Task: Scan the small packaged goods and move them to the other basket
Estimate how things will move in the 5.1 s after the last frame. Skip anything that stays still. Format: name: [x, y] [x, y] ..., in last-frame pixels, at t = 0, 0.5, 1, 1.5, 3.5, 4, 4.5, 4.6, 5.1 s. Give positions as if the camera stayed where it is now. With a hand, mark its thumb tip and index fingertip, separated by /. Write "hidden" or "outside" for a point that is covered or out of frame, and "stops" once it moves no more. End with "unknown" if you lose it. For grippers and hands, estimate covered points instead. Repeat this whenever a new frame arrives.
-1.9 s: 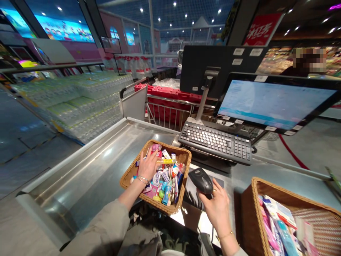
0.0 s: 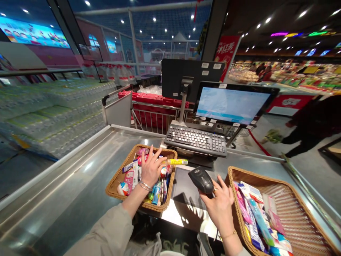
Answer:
black handheld barcode scanner: [201, 181] [204, 182] [206, 184] [209, 185] [313, 242] outside [290, 227] [269, 211] [213, 184]
yellow candy stick pack: [177, 162] [180, 162] [181, 163] [183, 162] [234, 180] [269, 204] [275, 207] stops
left hand: [165, 164]/[166, 159] [167, 163]/[169, 158] [169, 164]/[170, 159] [170, 163]/[172, 158] [228, 173]/[232, 170] [265, 198]/[275, 185] [230, 185]/[235, 168] [219, 182]/[222, 165] [178, 174]/[178, 159]
right hand: [202, 192]/[203, 185] [205, 194]/[206, 185] [207, 195]/[208, 187] [209, 195]/[210, 187] [298, 243]/[305, 247] outside [277, 229]/[282, 229] [259, 217]/[266, 214] [209, 192]/[213, 187]

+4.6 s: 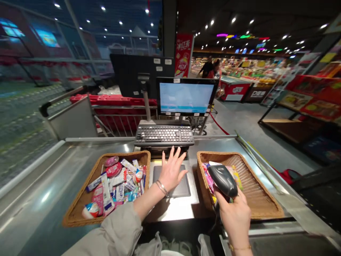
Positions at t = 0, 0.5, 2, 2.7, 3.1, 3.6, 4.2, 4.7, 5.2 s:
black handheld barcode scanner: [223, 181] [182, 173] [152, 168] [152, 165] [153, 167] [157, 169] [163, 172] [167, 175] [170, 176]
small pink oval candy pack: [111, 161] [111, 161] [111, 161] [112, 165] [118, 166] [123, 170] [134, 167] [143, 166] [150, 165]
left hand: [186, 170]/[186, 154] [150, 175]/[148, 161] [106, 171]/[109, 160] [114, 169]/[111, 161] [119, 172]/[117, 164] [122, 174]/[123, 168] [133, 171]/[133, 164] [142, 171]/[141, 163] [149, 171]/[147, 163]
right hand: [216, 189]/[222, 184] [179, 182]/[183, 176] [150, 175]/[153, 172] [150, 172]/[154, 170] [151, 173]/[155, 171] [155, 176]/[159, 173] [162, 181]/[166, 176] [168, 184]/[169, 176] [172, 186]/[173, 177]

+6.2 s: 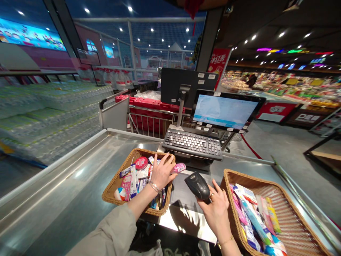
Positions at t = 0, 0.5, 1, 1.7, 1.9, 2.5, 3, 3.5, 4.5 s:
black handheld barcode scanner: [198, 186] [198, 187] [198, 188] [216, 191] [224, 194] [254, 208] [293, 234] outside [225, 190]
small pink oval candy pack: [179, 168] [179, 168] [180, 167] [192, 168] [198, 170] [218, 179] [238, 189] [270, 209] [267, 243]
left hand: [177, 173]/[177, 165] [177, 173]/[177, 165] [177, 172]/[178, 164] [188, 173]/[190, 164] [193, 175]/[195, 166] [210, 182]/[214, 173] [229, 192]/[234, 183] [245, 200]/[264, 196] [188, 182]/[193, 169]
right hand: [199, 197]/[200, 189] [199, 197]/[200, 190] [200, 199]/[199, 191] [216, 201]/[220, 191] [223, 203]/[228, 194] [250, 217]/[254, 211] [284, 238]/[289, 239] outside [222, 198]/[225, 192]

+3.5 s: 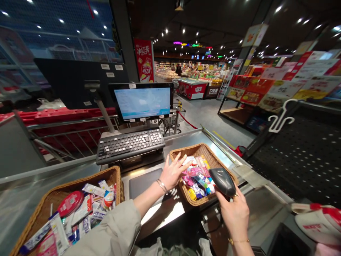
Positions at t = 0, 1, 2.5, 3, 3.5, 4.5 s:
black handheld barcode scanner: [222, 183] [166, 176] [123, 185] [125, 185] [127, 185] [130, 190]
small pink oval candy pack: [194, 171] [209, 191] stops
round red-pink candy container: [70, 203] [70, 203] [70, 203] [77, 202] [79, 205] [89, 197]
left hand: [183, 173]/[191, 162] [134, 191]/[135, 174] [80, 212]/[70, 198] [89, 209]/[78, 194] [92, 208]/[80, 195] [100, 203]/[90, 185]
right hand: [217, 189]/[222, 189] [164, 186]/[169, 177] [122, 195]/[128, 189] [124, 194]/[130, 188] [126, 194]/[131, 188] [134, 199]/[133, 193]

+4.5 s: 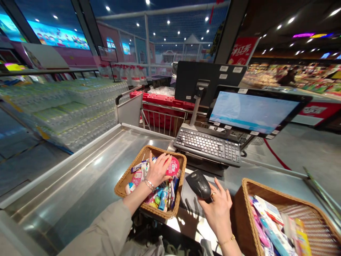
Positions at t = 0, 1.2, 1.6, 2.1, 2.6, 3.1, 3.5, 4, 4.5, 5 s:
black handheld barcode scanner: [199, 185] [208, 196] [209, 197] [214, 199] [233, 207] [265, 226] outside outside outside [253, 212]
round red-pink candy container: [172, 166] [188, 168] [190, 169] [194, 169] [209, 173] [227, 182] [242, 195] [274, 220] [286, 234] [301, 249]
left hand: [172, 175]/[173, 158] [188, 177]/[192, 160] [190, 178]/[193, 160] [195, 179]/[198, 161] [211, 185]/[215, 165] [231, 198]/[239, 176] [249, 211]/[262, 190] [279, 231]/[310, 223] [267, 216]/[278, 197] [212, 200]/[217, 181]
right hand: [201, 196]/[201, 190] [212, 208]/[210, 198] [214, 210]/[212, 201] [219, 212]/[217, 201] [237, 222]/[237, 208] [264, 239]/[269, 231] outside outside outside [248, 223]/[252, 217]

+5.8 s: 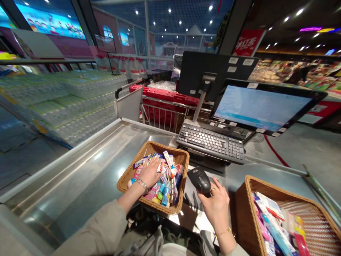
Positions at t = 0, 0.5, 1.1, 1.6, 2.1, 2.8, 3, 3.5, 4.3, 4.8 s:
black handheld barcode scanner: [200, 181] [197, 177] [198, 176] [198, 177] [196, 179] [195, 181] [195, 181] [196, 182] [203, 183] [225, 191]
white and blue candy stick pack: hidden hidden hidden [167, 160] [173, 160] [181, 163] [181, 164] [182, 163] [188, 163] [208, 167]
left hand: [161, 172]/[162, 161] [166, 162]/[171, 160] [167, 164]/[167, 160] [164, 161]/[162, 159] [168, 161]/[168, 158] [175, 166]/[174, 162] [175, 167]/[175, 161] [176, 166]/[176, 161] [182, 166]/[181, 160] [200, 169]/[200, 163]
right hand: [200, 190]/[201, 186] [197, 187]/[198, 182] [199, 186]/[199, 181] [199, 186]/[199, 182] [198, 189]/[197, 184] [198, 192]/[198, 187] [198, 192]/[197, 187] [198, 192]/[197, 186] [206, 194]/[205, 189] [229, 205]/[228, 195]

